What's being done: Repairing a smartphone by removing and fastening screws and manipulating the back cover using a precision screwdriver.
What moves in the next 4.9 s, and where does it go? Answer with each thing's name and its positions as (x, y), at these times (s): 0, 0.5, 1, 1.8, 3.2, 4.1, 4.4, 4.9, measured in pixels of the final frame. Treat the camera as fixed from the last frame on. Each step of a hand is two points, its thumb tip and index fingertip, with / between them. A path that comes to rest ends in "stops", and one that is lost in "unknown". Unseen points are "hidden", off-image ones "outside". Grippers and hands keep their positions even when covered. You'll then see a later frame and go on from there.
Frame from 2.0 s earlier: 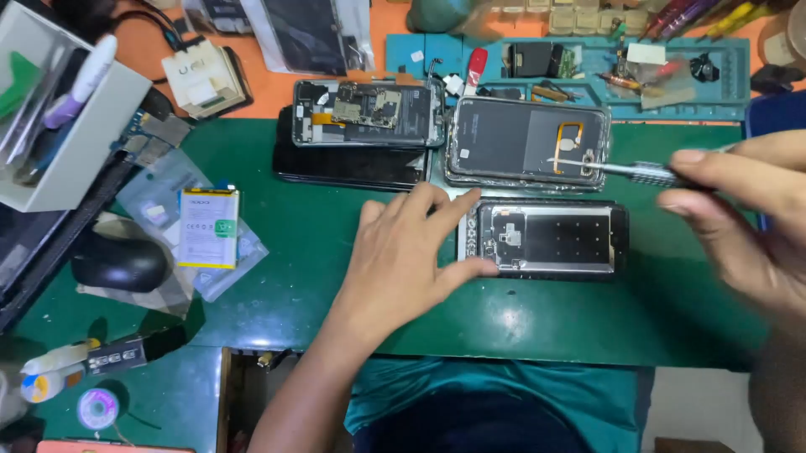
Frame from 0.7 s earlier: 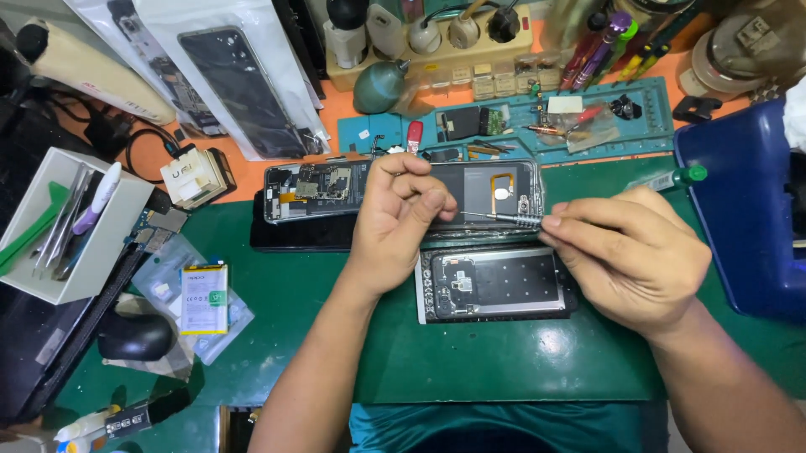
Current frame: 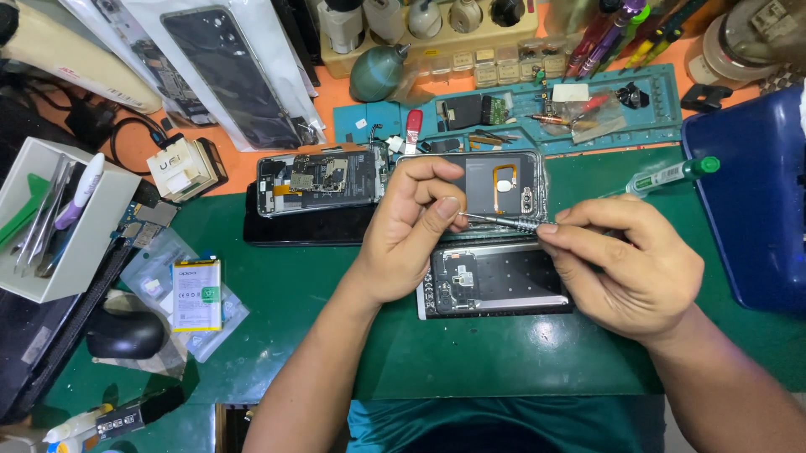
precision screwdriver: (538, 228) (540, 230) (538, 232) (499, 257) (413, 278) hidden hidden (609, 150)
left hand: (449, 203)/(454, 178) (449, 205)/(457, 179) (451, 207)/(458, 182) (434, 218)/(445, 180) (428, 245)/(405, 181) (414, 212)/(407, 177) (420, 215)/(416, 184) (443, 213)/(443, 204)
right hand: (545, 235)/(546, 231) (552, 240)/(552, 236) (550, 240)/(549, 236) (510, 262)/(511, 250) (455, 312)/(407, 290) (474, 287)/(471, 289) (478, 292)/(462, 289) (602, 164)/(629, 146)

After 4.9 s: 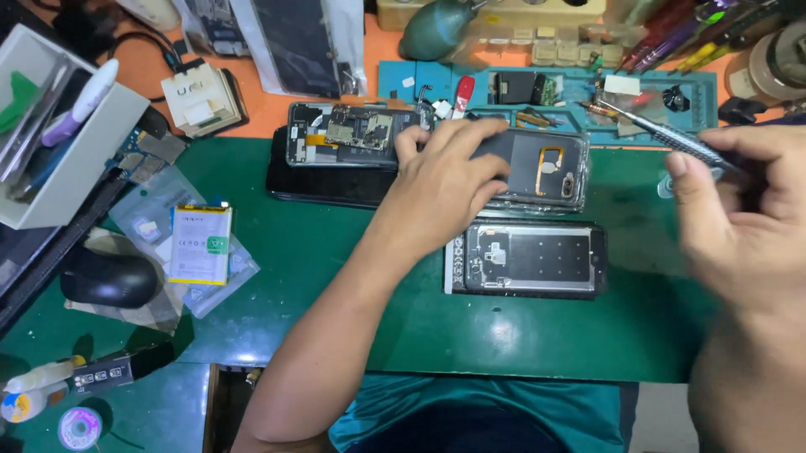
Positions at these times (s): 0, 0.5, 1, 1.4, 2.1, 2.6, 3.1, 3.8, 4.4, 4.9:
precision screwdriver: (690, 146) (672, 154) (654, 170) (604, 191) (610, 198) (624, 204) (691, 262) (666, 281) (619, 279) (622, 283)
left hand: (501, 190)/(502, 180) (537, 170)/(537, 181) (537, 159)/(530, 154) (522, 154)/(514, 135) (536, 161)/(530, 149) (560, 191)/(556, 163) (564, 301)/(582, 230) (555, 294)/(577, 222) (537, 186)/(540, 182) (521, 187)/(521, 187)
right hand: (679, 159)/(713, 144) (661, 154)/(688, 149) (641, 171)/(663, 159) (613, 197)/(621, 188) (616, 201)/(624, 189) (628, 205)/(636, 195) (703, 278)/(707, 261) (680, 293)/(688, 283) (691, 307)/(651, 292) (713, 310)/(679, 310)

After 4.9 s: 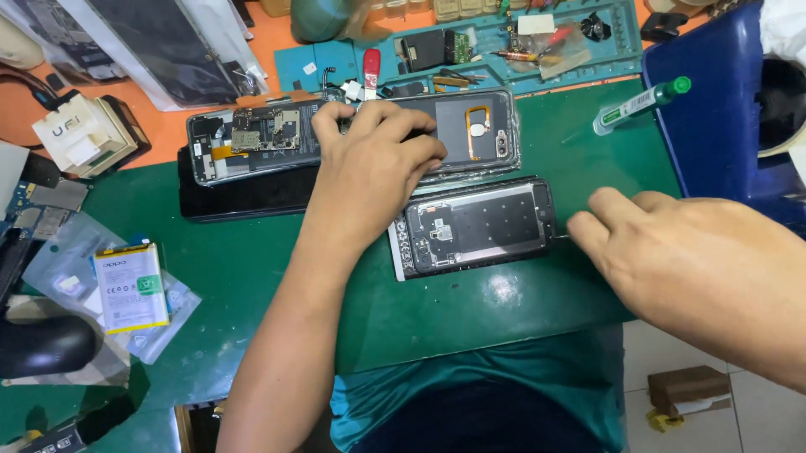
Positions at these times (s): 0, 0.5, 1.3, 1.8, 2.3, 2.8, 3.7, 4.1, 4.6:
precision screwdriver: (564, 237) (567, 238) (599, 218) (553, 126) (577, 136) (557, 168) (552, 176) (560, 181) (547, 177)
left hand: (438, 160)/(438, 160) (440, 154)/(437, 162) (410, 139)/(407, 156) (426, 156)/(422, 146) (437, 137)/(425, 139) (448, 144)/(429, 113) (479, 168)/(471, 117) (456, 159)/(436, 109) (462, 157)/(440, 108)
right hand: (656, 246)/(622, 254) (639, 249)/(627, 261) (598, 234)/(623, 214) (553, 133)/(571, 119) (576, 141)/(591, 128) (558, 175)/(580, 162) (553, 179)/(562, 166) (569, 186)/(584, 174) (552, 185)/(566, 179)

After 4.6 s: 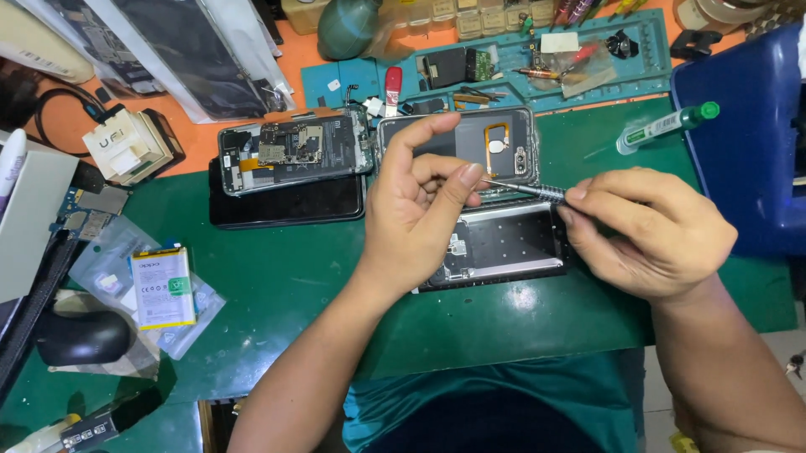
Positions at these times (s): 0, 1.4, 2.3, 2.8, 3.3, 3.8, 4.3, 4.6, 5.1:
precision screwdriver: (559, 194) (577, 249) (566, 243) (563, 243) (572, 244) (571, 243) (571, 245) (574, 248) (593, 265)
left hand: (473, 173)/(453, 123) (487, 265)/(496, 162) (451, 182)/(445, 177) (461, 191)/(450, 186) (499, 261)/(480, 222) stops
right hand: (564, 202)/(577, 197) (605, 265)/(604, 251) (637, 243)/(625, 246) (656, 247)/(603, 247) (645, 250)/(615, 246) (599, 252)/(606, 238) (641, 252)/(620, 258) (646, 261)/(616, 261) (612, 278)/(641, 283)

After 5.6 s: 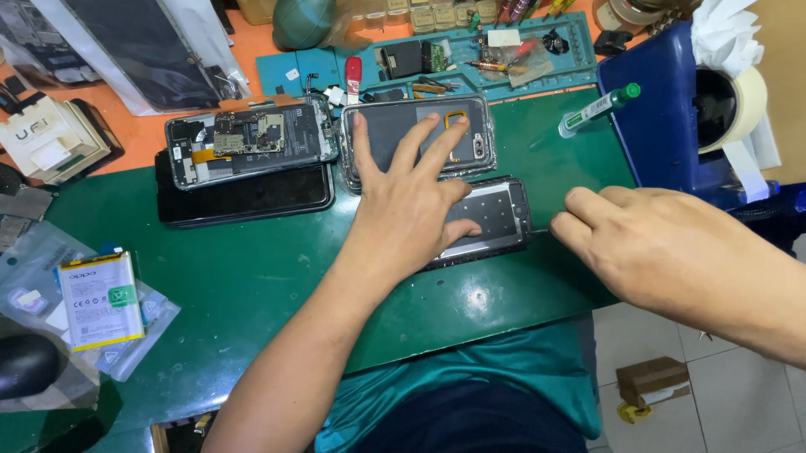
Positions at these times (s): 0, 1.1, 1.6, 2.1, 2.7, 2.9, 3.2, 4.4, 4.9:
precision screwdriver: (547, 230) (539, 241) (579, 217) (597, 216) (597, 220) (593, 220) (560, 268) (486, 293) (492, 291)
left hand: (474, 235)/(462, 200) (475, 232)/(460, 200) (404, 140)/(404, 133) (438, 148)/(440, 151) (452, 155)/(440, 166) (445, 154)/(425, 149) (410, 279)/(411, 275) (395, 291)/(415, 306) (435, 305)/(441, 294)
right hand: (610, 230)/(593, 242) (578, 245)/(565, 252) (590, 234)/(592, 212) (590, 217)/(604, 208) (590, 223)/(605, 214) (591, 222)/(606, 216) (561, 270)/(570, 257) (495, 306)/(492, 295) (505, 307)/(501, 286)

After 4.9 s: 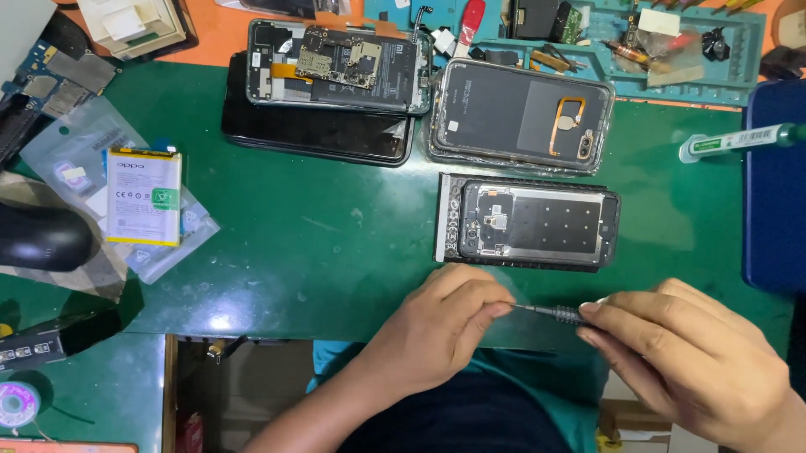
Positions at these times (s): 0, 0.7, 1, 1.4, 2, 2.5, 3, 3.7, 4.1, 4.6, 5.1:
precision screwdriver: (577, 316) (615, 228) (641, 235) (697, 248) (695, 250) (683, 214) (701, 214) (728, 250) (750, 261) (733, 261) (733, 252)
left hand: (502, 310)/(510, 299) (498, 265)/(467, 167) (494, 261)/(469, 168) (492, 263)/(463, 169) (487, 260)/(463, 172) (486, 264)/(459, 168) (484, 264)/(461, 170) (486, 269)/(460, 172) (568, 336)/(584, 254) (619, 311)/(612, 240) (629, 360)/(617, 265)
right hand: (586, 338)/(592, 314) (629, 255)/(629, 218) (654, 263)/(656, 224) (715, 277)/(717, 239) (705, 270)/(707, 244) (691, 237)/(700, 209) (711, 235)/(722, 209) (739, 273)/(742, 244) (752, 288)/(777, 253) (732, 259)/(746, 255) (729, 249)/(746, 246)

